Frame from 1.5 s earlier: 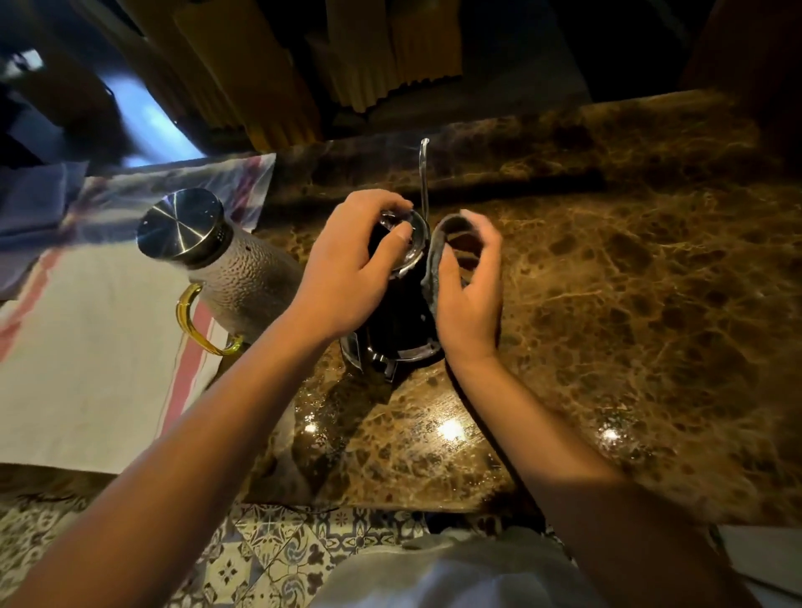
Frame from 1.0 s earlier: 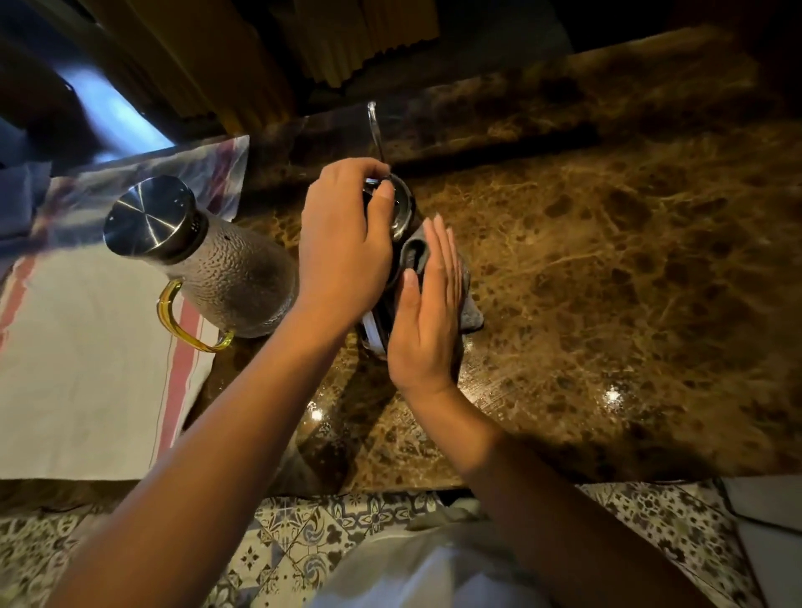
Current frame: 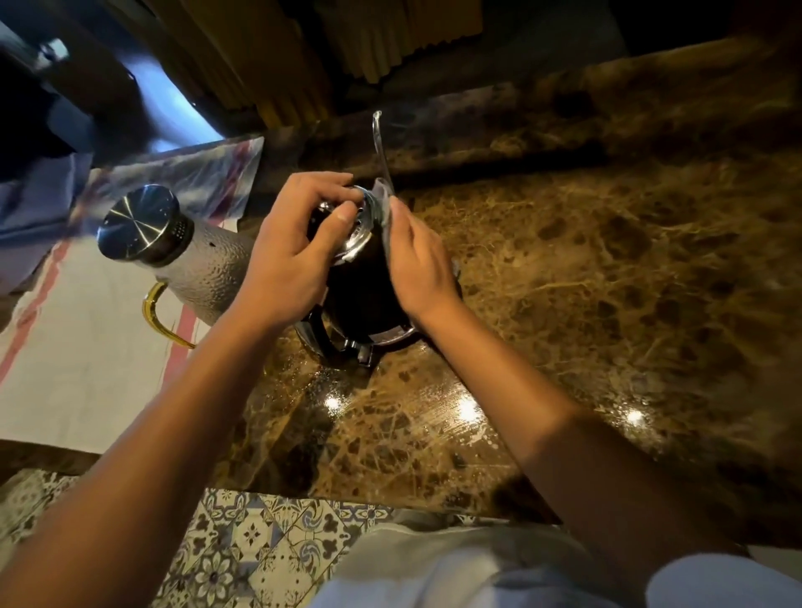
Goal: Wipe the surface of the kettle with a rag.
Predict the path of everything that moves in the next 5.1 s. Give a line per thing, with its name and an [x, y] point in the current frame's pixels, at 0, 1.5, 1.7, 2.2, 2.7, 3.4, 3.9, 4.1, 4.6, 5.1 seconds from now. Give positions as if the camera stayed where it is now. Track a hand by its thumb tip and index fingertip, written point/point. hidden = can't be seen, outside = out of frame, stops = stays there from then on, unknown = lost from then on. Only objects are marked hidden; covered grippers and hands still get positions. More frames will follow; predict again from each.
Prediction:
small grey rag: [383, 216] [413, 330] [392, 274] [412, 334] [412, 342] [414, 283] [421, 268] [428, 259] [424, 257] [435, 294]
left hand: [348, 208]/[355, 196] [348, 204]/[357, 194] [347, 206]/[354, 197] [346, 206]/[355, 195] [348, 205]/[356, 197] [355, 219]/[358, 212] [355, 210]/[362, 205] [355, 211]/[364, 204] stops
right hand: [393, 203]/[379, 200] [432, 260]/[427, 236] [400, 218]/[381, 190] [430, 274]/[437, 277] [412, 339]/[396, 338] [419, 234]/[412, 222] [427, 257]/[415, 234] [394, 265]/[397, 223] [431, 255]/[417, 229] [423, 237]/[401, 223]

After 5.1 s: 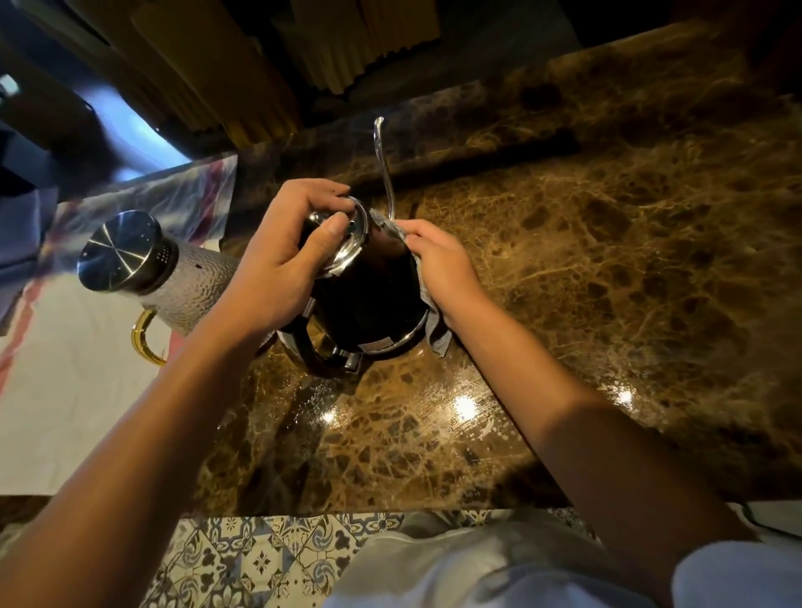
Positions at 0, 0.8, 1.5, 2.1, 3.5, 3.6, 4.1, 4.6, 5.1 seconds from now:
black gooseneck kettle: [363, 286] [362, 287] [368, 284] [378, 280] [379, 295] [380, 292] [391, 278] stops
small grey rag: [427, 295] [423, 239] [431, 301] [369, 352] [485, 332] [477, 331] [458, 397] [448, 404] [467, 405]
left hand: [340, 218]/[349, 205] [369, 235]/[356, 202] [378, 220]/[367, 192] [376, 221]/[363, 191] [384, 257]/[377, 210] [388, 258]/[376, 196] [380, 266]/[394, 214] [392, 244]/[393, 196] [396, 246]/[392, 196]
right hand: [410, 239]/[386, 228] [421, 207]/[399, 194] [426, 253]/[422, 243] [374, 365]/[372, 357] [484, 275]/[487, 239] [470, 271]/[458, 253] [443, 354]/[436, 340] [430, 364]/[422, 350] [446, 359]/[428, 345]

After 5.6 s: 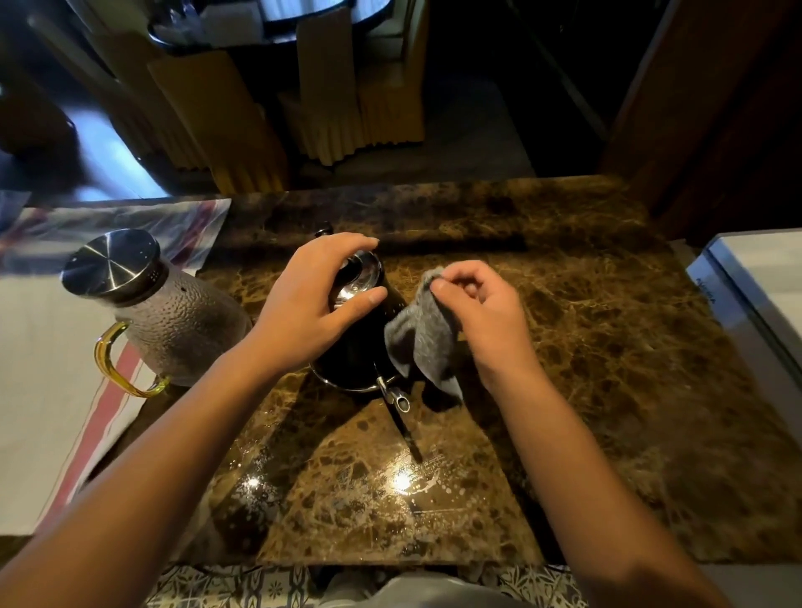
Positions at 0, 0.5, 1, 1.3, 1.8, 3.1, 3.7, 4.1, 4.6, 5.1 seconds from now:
small grey rag: [426, 331] [399, 312] [387, 304] [414, 329] [407, 310] [413, 378] [389, 310] [398, 340] [405, 336] [398, 306]
left hand: [379, 289]/[373, 240] [380, 289]/[371, 243] [355, 272]/[366, 244] [355, 271]/[369, 246] [355, 271]/[370, 247] [372, 294]/[372, 262] [382, 301]/[358, 228] [379, 302]/[364, 246] [382, 297]/[365, 240] [381, 295]/[358, 223]
right hand: [433, 286]/[437, 282] [407, 294]/[388, 279] [391, 314]/[391, 279] [412, 327]/[406, 302] [416, 323]/[405, 293] [424, 345]/[425, 334] [382, 253]/[365, 246] [405, 289]/[385, 279] [405, 284]/[383, 282] [379, 255]/[355, 256]

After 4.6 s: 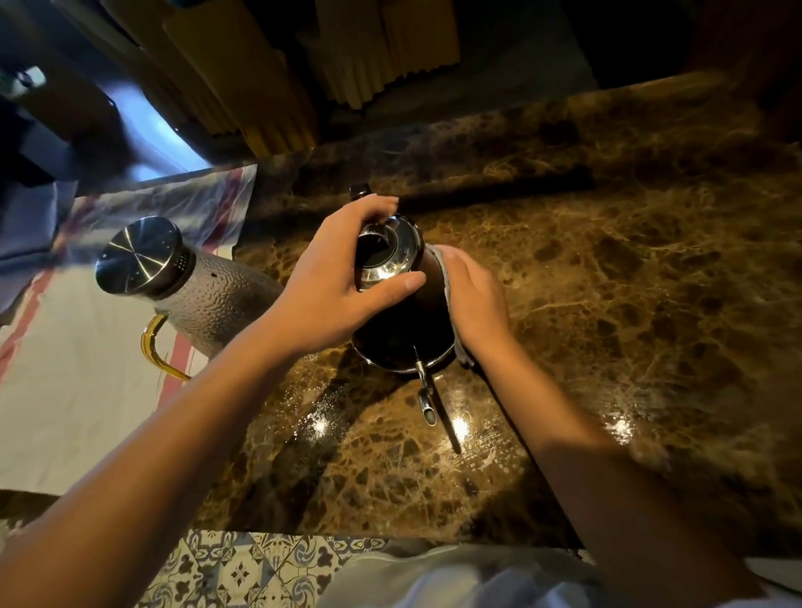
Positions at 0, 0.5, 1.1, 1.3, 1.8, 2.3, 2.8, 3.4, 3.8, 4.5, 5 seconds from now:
small grey rag: [450, 307] [440, 276] [446, 282] [445, 281] [469, 328] [473, 305] [455, 355] [473, 339] [431, 367] [468, 265] [440, 299]
left hand: [419, 274]/[395, 205] [417, 272]/[385, 185] [419, 274]/[390, 188] [419, 276]/[391, 191] [404, 255]/[393, 199] [420, 268]/[394, 194] [415, 264]/[389, 196] [413, 267]/[391, 200] [412, 265]/[394, 200] [397, 303]/[413, 233] [399, 291]/[379, 192]
right hand: [446, 249]/[421, 247] [413, 219]/[386, 223] [414, 232]/[392, 230] [409, 228]/[388, 229] [454, 271]/[459, 300] [461, 262]/[462, 260] [426, 363]/[420, 361] [471, 296]/[475, 298] [428, 351]/[432, 352] [488, 248]/[491, 235] [433, 289]/[436, 274]

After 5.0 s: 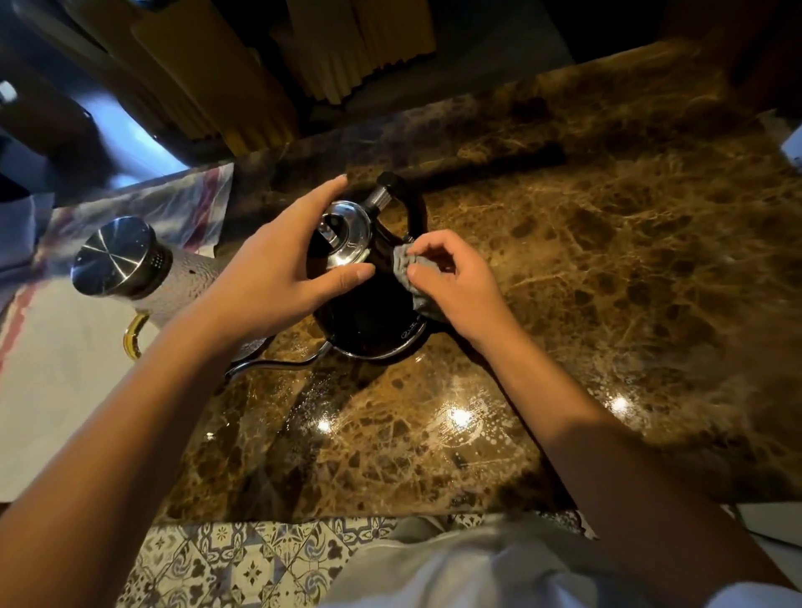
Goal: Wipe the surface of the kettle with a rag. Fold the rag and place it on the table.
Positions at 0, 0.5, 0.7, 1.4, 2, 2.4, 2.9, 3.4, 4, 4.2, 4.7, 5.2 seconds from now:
black gooseneck kettle: [366, 288] [366, 287] [367, 288] [373, 289] [369, 291] [368, 290] [372, 287] [368, 289] [366, 269] [366, 260] [362, 256] [362, 252]
small grey rag: [416, 278] [444, 310] [446, 297] [442, 291] [437, 278] [443, 333] [406, 382] [468, 231] [500, 347] [470, 357] [445, 380] [459, 254]
left hand: [370, 270]/[345, 175] [366, 274]/[354, 206] [367, 272]/[354, 206] [370, 275]/[366, 218] [365, 274]/[364, 217] [368, 273]/[364, 216] [366, 274]/[365, 218] [349, 231]/[360, 215] [326, 213]/[329, 168] [323, 202]/[328, 158] [317, 198]/[324, 152] [414, 225]/[411, 194]
right hand: [410, 270]/[411, 254] [437, 316]/[434, 305] [438, 306]/[439, 282] [436, 257]/[431, 255] [432, 255]/[421, 246] [443, 306]/[445, 303] [403, 358]/[408, 359] [446, 188]/[427, 176] [432, 301]/[425, 270] [405, 311]/[405, 298] [382, 319]/[381, 295] [439, 211]/[449, 188]

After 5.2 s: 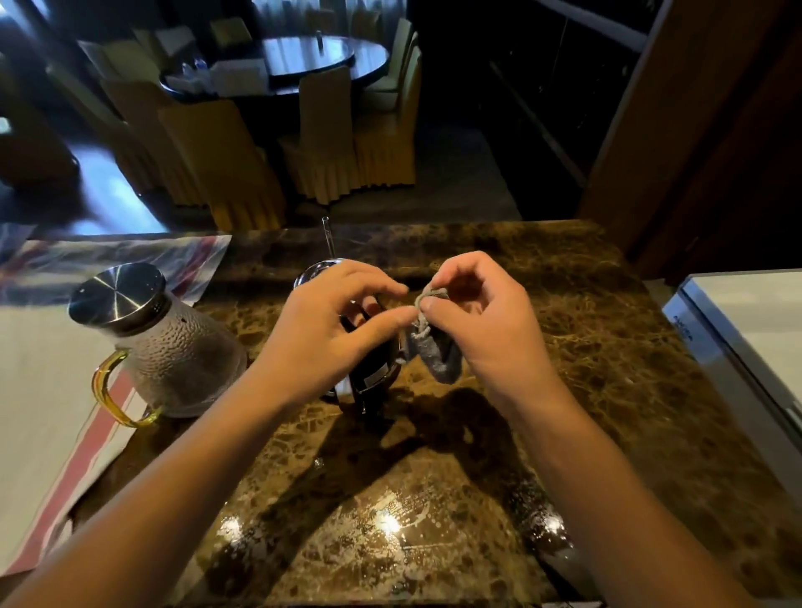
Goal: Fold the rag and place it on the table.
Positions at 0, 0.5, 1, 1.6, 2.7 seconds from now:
small grey rag: [434, 336] [425, 370] [430, 435] [509, 426] [620, 399]
left hand: [407, 308]/[404, 287] [389, 335]/[397, 340] [423, 409]/[440, 400] [521, 427]/[531, 411] [540, 353]/[563, 347]
right hand: [423, 302]/[433, 288] [441, 290]/[461, 290] [456, 332]/[470, 334] [521, 385]/[565, 412] [652, 343]/[657, 348]

